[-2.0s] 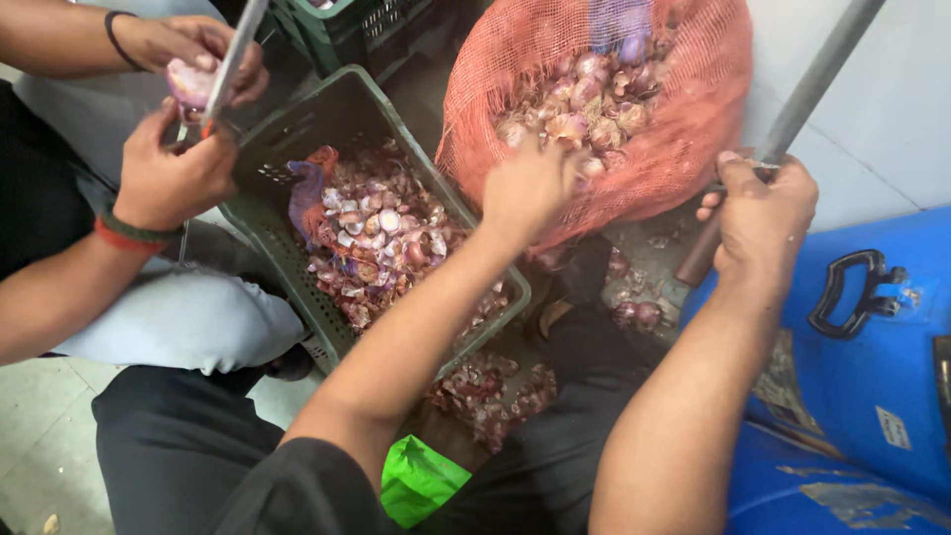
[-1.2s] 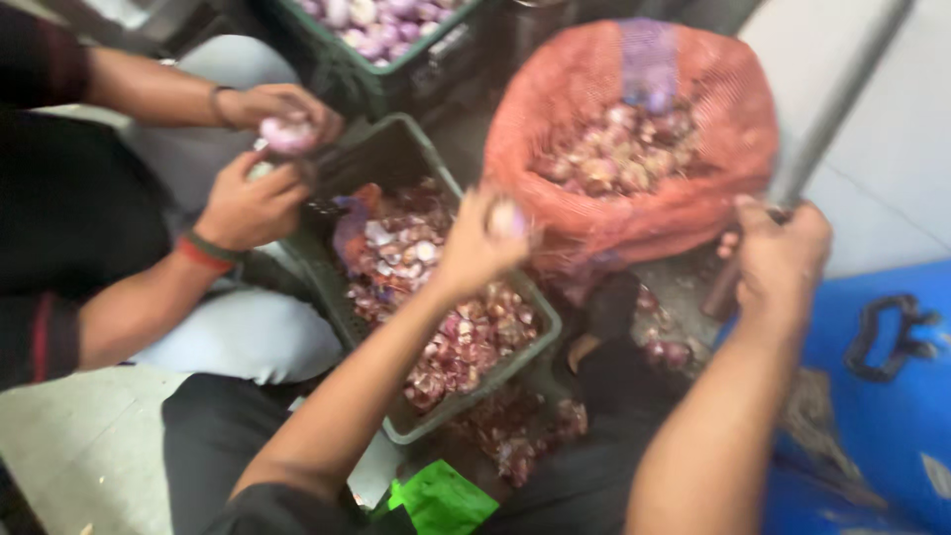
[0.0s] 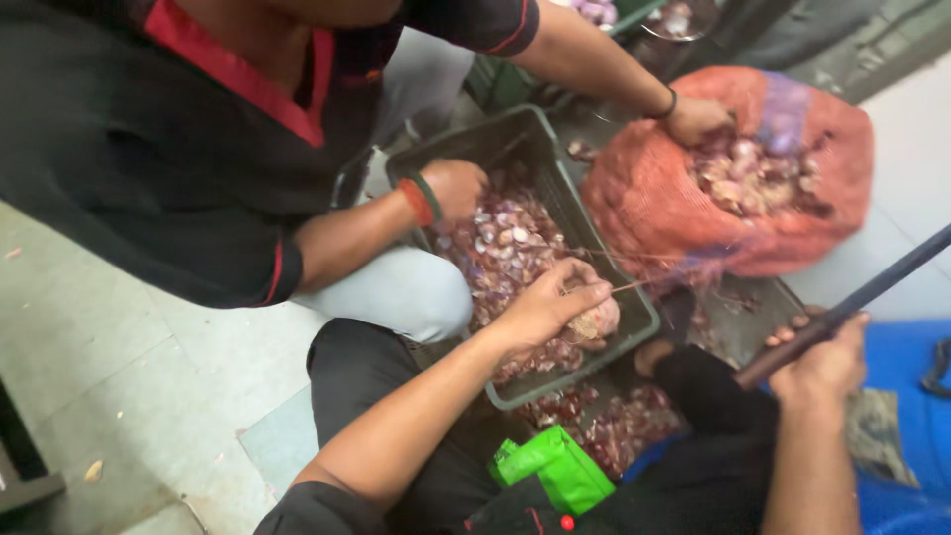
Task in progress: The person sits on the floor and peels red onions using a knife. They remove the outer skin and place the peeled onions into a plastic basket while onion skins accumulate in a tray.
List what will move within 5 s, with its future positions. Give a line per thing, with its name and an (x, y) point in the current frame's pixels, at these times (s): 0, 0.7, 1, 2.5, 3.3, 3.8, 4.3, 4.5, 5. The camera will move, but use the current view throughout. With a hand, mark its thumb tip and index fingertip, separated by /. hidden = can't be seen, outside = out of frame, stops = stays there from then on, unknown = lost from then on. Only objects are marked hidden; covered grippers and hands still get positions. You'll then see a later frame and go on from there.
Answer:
long knife with brown handle: (869, 293) (717, 348) (678, 319) (609, 274) (640, 252) (659, 253) (678, 254) (678, 249) (733, 287)
red onion: (593, 314) (599, 321) (604, 314) (598, 341) (627, 311) (585, 259) (587, 279) (580, 279) (586, 310)
left hand: (598, 286)/(600, 285) (609, 309)/(616, 302) (608, 298)/(620, 290) (613, 339)/(621, 331) (609, 296)/(628, 289) (584, 270)/(581, 236) (594, 308)/(586, 248) (584, 302)/(582, 237) (588, 275)/(613, 301)
right hand: (870, 320)/(815, 315) (667, 386)/(662, 388) (650, 386)/(632, 393) (589, 362)/(624, 346) (631, 327)/(615, 353) (627, 337)/(606, 373) (665, 310)/(662, 333) (649, 318)/(667, 319) (686, 345)/(690, 330)

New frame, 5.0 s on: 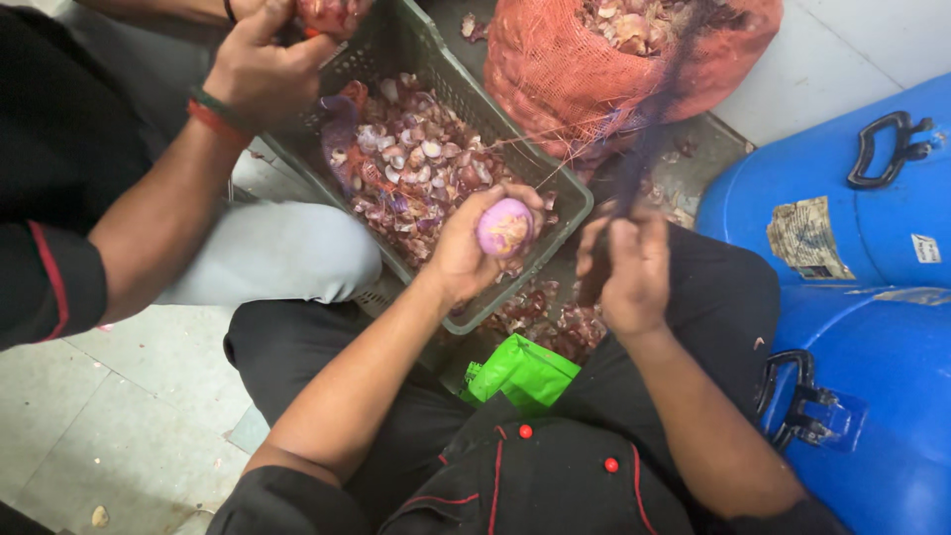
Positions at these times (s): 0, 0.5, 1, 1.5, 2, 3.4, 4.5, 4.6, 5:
long knife with brown handle: (645, 146) (490, 146) (477, 166) (428, 232) (531, 155) (810, 66) (810, 124) (819, 114) (836, 82)
red onion: (505, 227) (509, 239) (485, 226) (452, 188) (483, 184) (619, 219) hidden hidden hidden
left hand: (494, 189)/(529, 208) (487, 188)/(534, 198) (474, 179)/(505, 190) (418, 157)/(464, 164) (455, 163)/(485, 171) (601, 253)/(637, 233) (652, 36)/(643, 36) (635, 8)/(621, 16) outside
right hand: (615, 226)/(616, 208) (556, 242)/(554, 249) (544, 251)/(549, 256) (524, 285)/(529, 283) (579, 233)/(595, 183) (735, 170)/(761, 142) (763, 159)/(766, 150) (769, 154)/(772, 143) (783, 142)/(784, 130)

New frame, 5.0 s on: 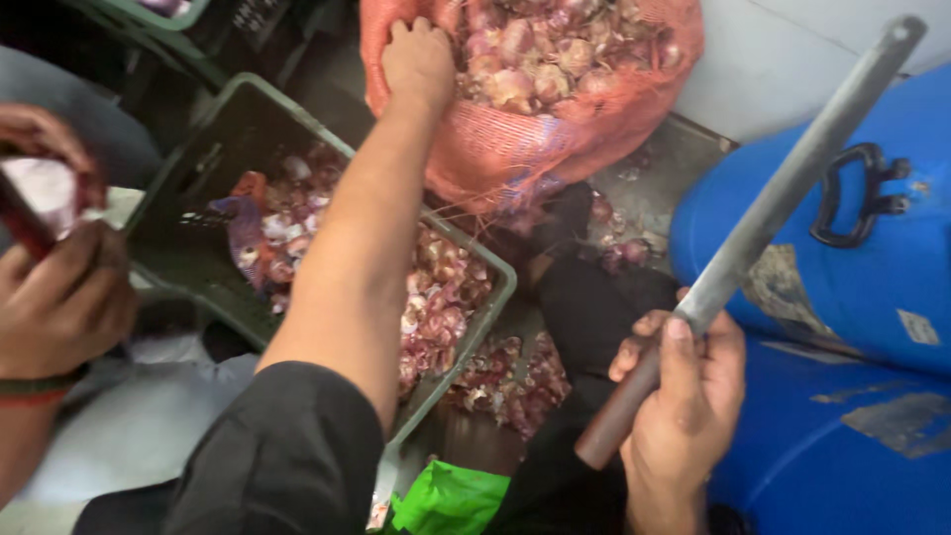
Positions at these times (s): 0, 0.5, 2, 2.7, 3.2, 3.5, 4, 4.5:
long knife with brown handle: (753, 235) (685, 257) (487, 362) (337, 417) (310, 394) (355, 393) (342, 405) (354, 385)
small red onion: hidden hidden (371, 410) (369, 459) (392, 443) (386, 470) (321, 425) (297, 403)
left hand: (440, 52)/(439, 39) (466, 284)/(464, 256) (357, 426)/(380, 374) (358, 482)/(392, 413) (383, 463)/(404, 396) (339, 475)/(385, 422) (300, 459)/(308, 381) (267, 412)/(296, 365)
right hand: (681, 326)/(690, 296) (624, 339)/(631, 317) (502, 439)/(498, 438) (394, 502)/(408, 496) (393, 493)/(414, 476) (421, 479)/(411, 490) (409, 490)/(417, 505) (418, 476)/(426, 467)

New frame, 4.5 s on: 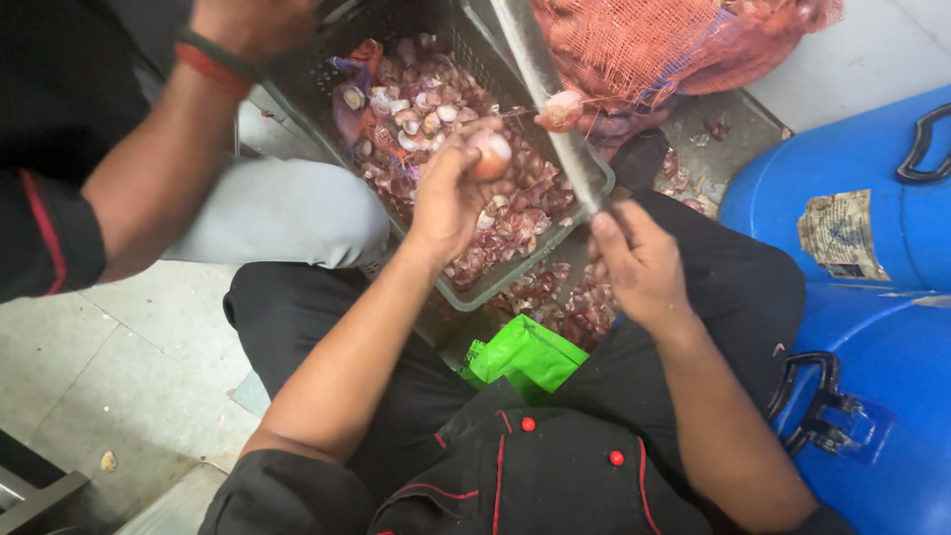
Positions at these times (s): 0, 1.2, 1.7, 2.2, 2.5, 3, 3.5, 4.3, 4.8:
long knife with brown handle: (562, 131) (571, 129) (531, 149) (509, 153) (506, 141) (554, 144) (503, 170) (638, 96) (551, 128)
small red onion: (487, 153) (523, 208) (526, 215) (506, 208) (528, 223) (553, 233) (527, 247) (536, 182) (552, 188)
left hand: (472, 145)/(491, 123) (538, 185)/(541, 191) (523, 167)/(566, 186) (508, 164)/(538, 180) (524, 179)/(548, 201) (539, 198)/(570, 218) (514, 219)/(540, 244) (542, 200)/(540, 144) (541, 192)/(557, 169)
right hand: (599, 216)/(591, 226) (602, 212)/(592, 221) (571, 236)/(561, 254) (557, 246)/(554, 268) (555, 243)/(546, 260) (569, 235)/(566, 239) (540, 277)/(528, 271) (639, 200)/(624, 207) (602, 210)/(607, 218)

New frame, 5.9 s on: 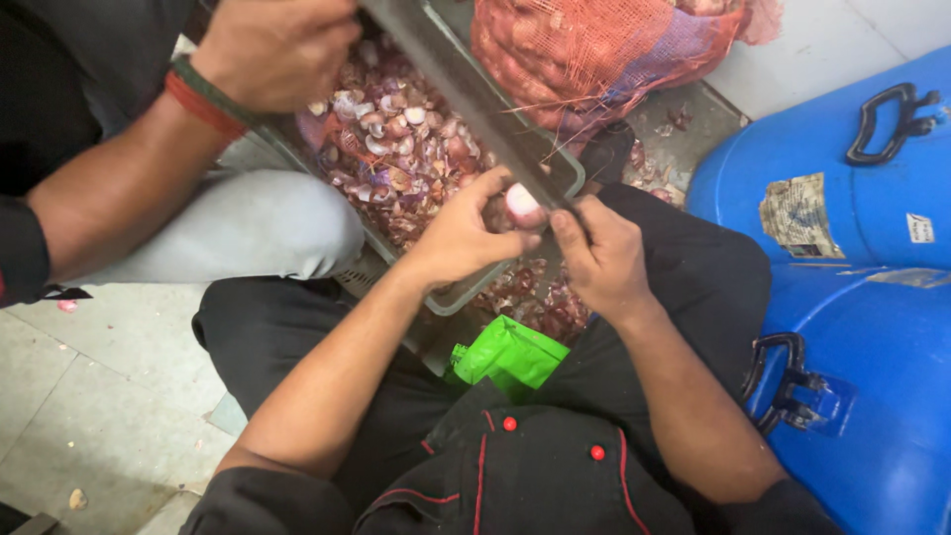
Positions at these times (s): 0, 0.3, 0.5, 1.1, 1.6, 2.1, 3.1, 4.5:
long knife with brown handle: (490, 126) (487, 142) (477, 163) (565, 129) (573, 120) (571, 118) (652, 106) (610, 120)
small red onion: (522, 205) (527, 203) (535, 203) (524, 186) (536, 203) (535, 210) (508, 185) (526, 202)
left hand: (534, 237)/(540, 173) (532, 234)/(540, 172) (538, 238)/(545, 172) (531, 219)/(519, 164) (530, 226)/(533, 184) (545, 215)/(532, 195) (512, 205)/(505, 158) (528, 203)/(527, 186)
right hand: (556, 213)/(556, 211) (557, 215)/(569, 211) (563, 218)/(582, 224) (552, 233)/(573, 197) (560, 225)/(571, 194) (558, 223)/(580, 192) (602, 196)/(617, 181) (568, 221)/(571, 202)

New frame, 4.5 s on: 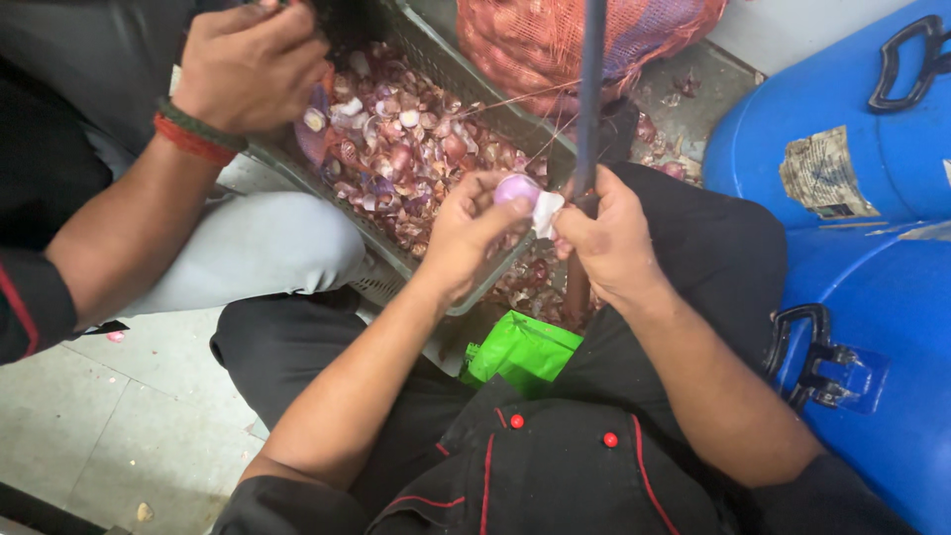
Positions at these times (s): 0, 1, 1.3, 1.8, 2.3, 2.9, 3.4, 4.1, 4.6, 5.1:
long knife with brown handle: (590, 104) (525, 88) (566, 77) (534, 80) (591, 78) (595, 70) (535, 89) outside outside outside
small red onion: (516, 196) (515, 199) (512, 199) (511, 195) (518, 197) (504, 197) (519, 211) (496, 210) (578, 124) hidden
left hand: (516, 197)/(516, 180) (521, 207)/(497, 192) (507, 200)/(491, 190) (515, 204)/(496, 184) (528, 213)/(511, 175) (510, 202)/(512, 183) (524, 230)/(524, 179) (520, 228)/(497, 187) (562, 164)/(583, 113) outside
right hand: (559, 211)/(560, 192) (530, 212)/(549, 176) (547, 193)/(569, 177) (551, 195)/(569, 179) (572, 190)/(577, 179) (570, 166)/(586, 161) (542, 214)/(557, 180) (679, 70)/(670, 64) outside outside

